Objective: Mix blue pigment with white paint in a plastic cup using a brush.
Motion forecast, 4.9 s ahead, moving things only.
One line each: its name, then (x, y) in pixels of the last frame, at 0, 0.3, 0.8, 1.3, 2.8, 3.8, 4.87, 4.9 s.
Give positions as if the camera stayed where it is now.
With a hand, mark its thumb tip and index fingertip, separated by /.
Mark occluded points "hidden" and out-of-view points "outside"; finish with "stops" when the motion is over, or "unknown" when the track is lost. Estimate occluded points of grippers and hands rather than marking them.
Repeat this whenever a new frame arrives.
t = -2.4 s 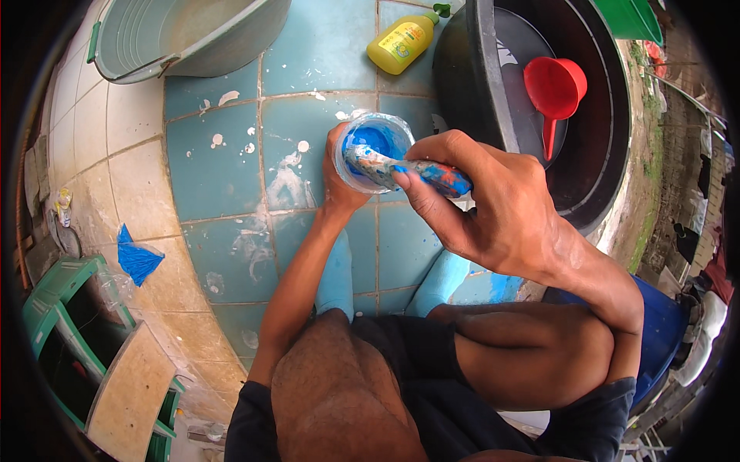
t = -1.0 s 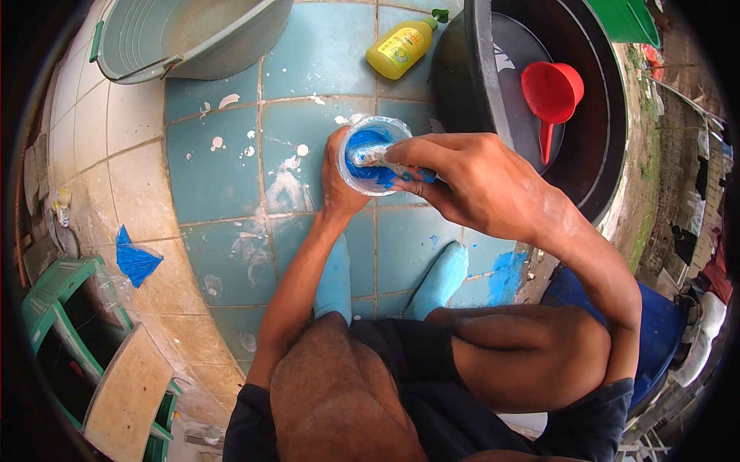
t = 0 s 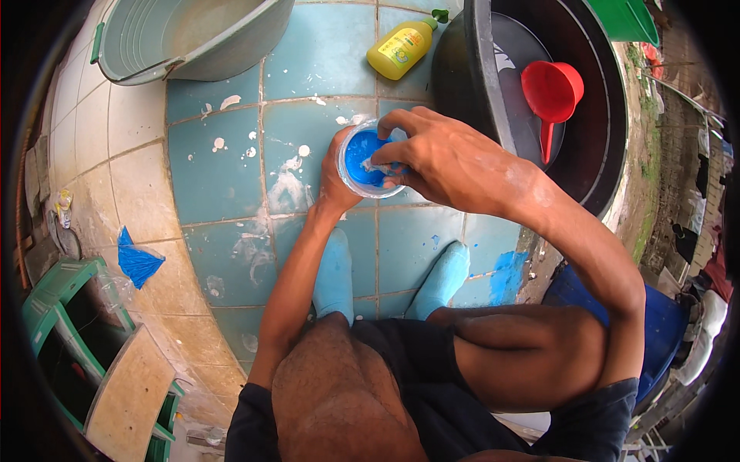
clear plastic cup of blue paint: (376, 159) (378, 163) (379, 163) (378, 162) (381, 173) (375, 179) stops
paint-stained brush: (385, 169) (384, 169) (385, 173) (389, 182) (392, 194) (390, 174) (391, 202) (389, 201)
left hand: (391, 180)/(361, 133) (392, 182)/(361, 135) (391, 188)/(364, 137) (388, 182)/(366, 138) (387, 186)/(365, 142) (380, 191)/(364, 151) stops
right hand: (398, 170)/(393, 156) (408, 176)/(397, 162) (414, 185)/(403, 173) (413, 200)/(404, 188) (403, 220)/(403, 190) (387, 183)/(406, 170) (428, 239)/(414, 222) (425, 236)/(409, 220)

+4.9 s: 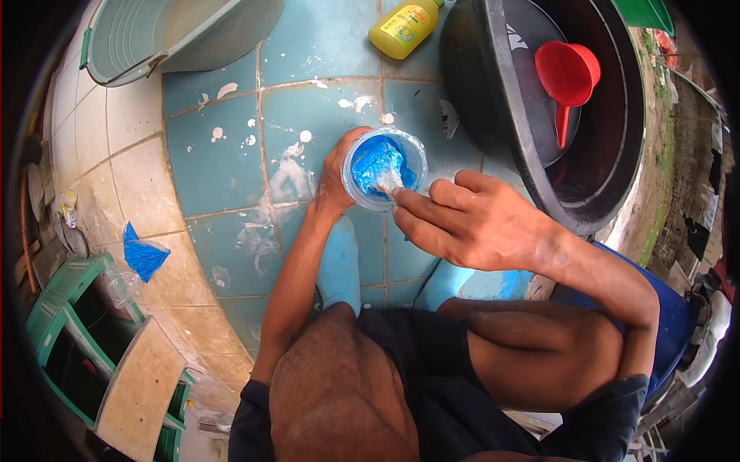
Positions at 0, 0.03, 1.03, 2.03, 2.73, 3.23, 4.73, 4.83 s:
clear plastic cup of blue paint: (384, 169) (384, 169) (382, 176) (385, 178) (402, 176) (373, 173) (394, 185) (394, 185)
paint-stained brush: (395, 191) (394, 190) (401, 177) (388, 189) (423, 204) (396, 178) (428, 169) (434, 169)
left hand: (388, 177)/(371, 136) (388, 177)/(371, 136) (386, 184)/(376, 139) (409, 187)/(369, 143) (404, 193)/(387, 139) (391, 192)/(367, 145) (408, 196)/(383, 145) (407, 197)/(383, 146)
right hand: (436, 230)/(421, 213) (433, 227)/(416, 211) (406, 189)/(421, 179) (407, 195)/(403, 175) (444, 220)/(420, 202) (428, 206)/(421, 195) (441, 182)/(442, 157) (445, 182)/(449, 158)

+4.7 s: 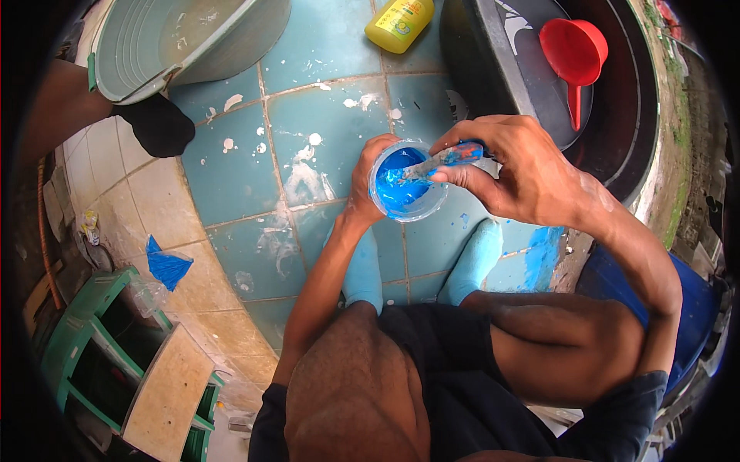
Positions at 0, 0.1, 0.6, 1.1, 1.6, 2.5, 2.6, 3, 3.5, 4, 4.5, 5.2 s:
paint-stained brush: (432, 165) (438, 165) (450, 175) (421, 185) (404, 199) (424, 202) (427, 204) (428, 198) (427, 163) (431, 181) (441, 208) (405, 189)
right hand: (446, 177)/(446, 151) (450, 177)/(453, 151) (472, 165)/(473, 159) (443, 207)/(447, 188) (432, 205)/(437, 198) (463, 229)/(435, 213) (465, 228)/(441, 210) (457, 223)/(448, 198) (425, 167)/(454, 171) (445, 191)/(461, 182) (472, 233)/(482, 217) (436, 210)/(440, 202)

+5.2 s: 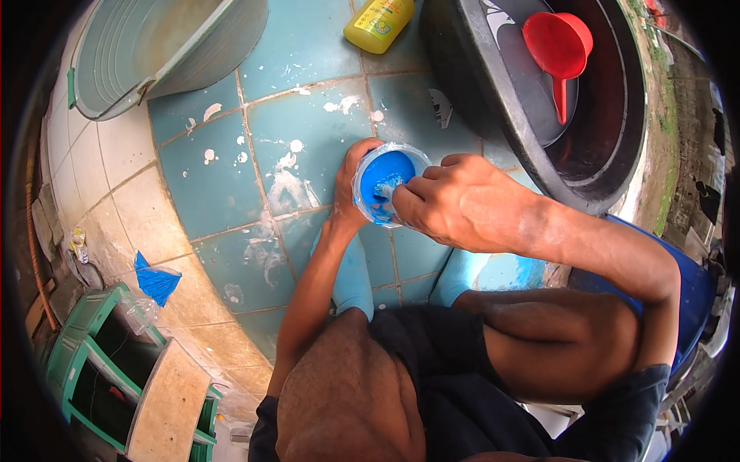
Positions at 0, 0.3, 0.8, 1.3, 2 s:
clear plastic cup of blue paint: (391, 185) (393, 181) (397, 184) (387, 182) (370, 168)
paint-stained brush: (390, 193) (404, 185) (404, 179) (411, 169) (401, 182)
right hand: (422, 212)/(426, 204) (411, 200)/(439, 192) (419, 207)/(438, 197) (416, 169)/(434, 180) (432, 205)/(410, 190)

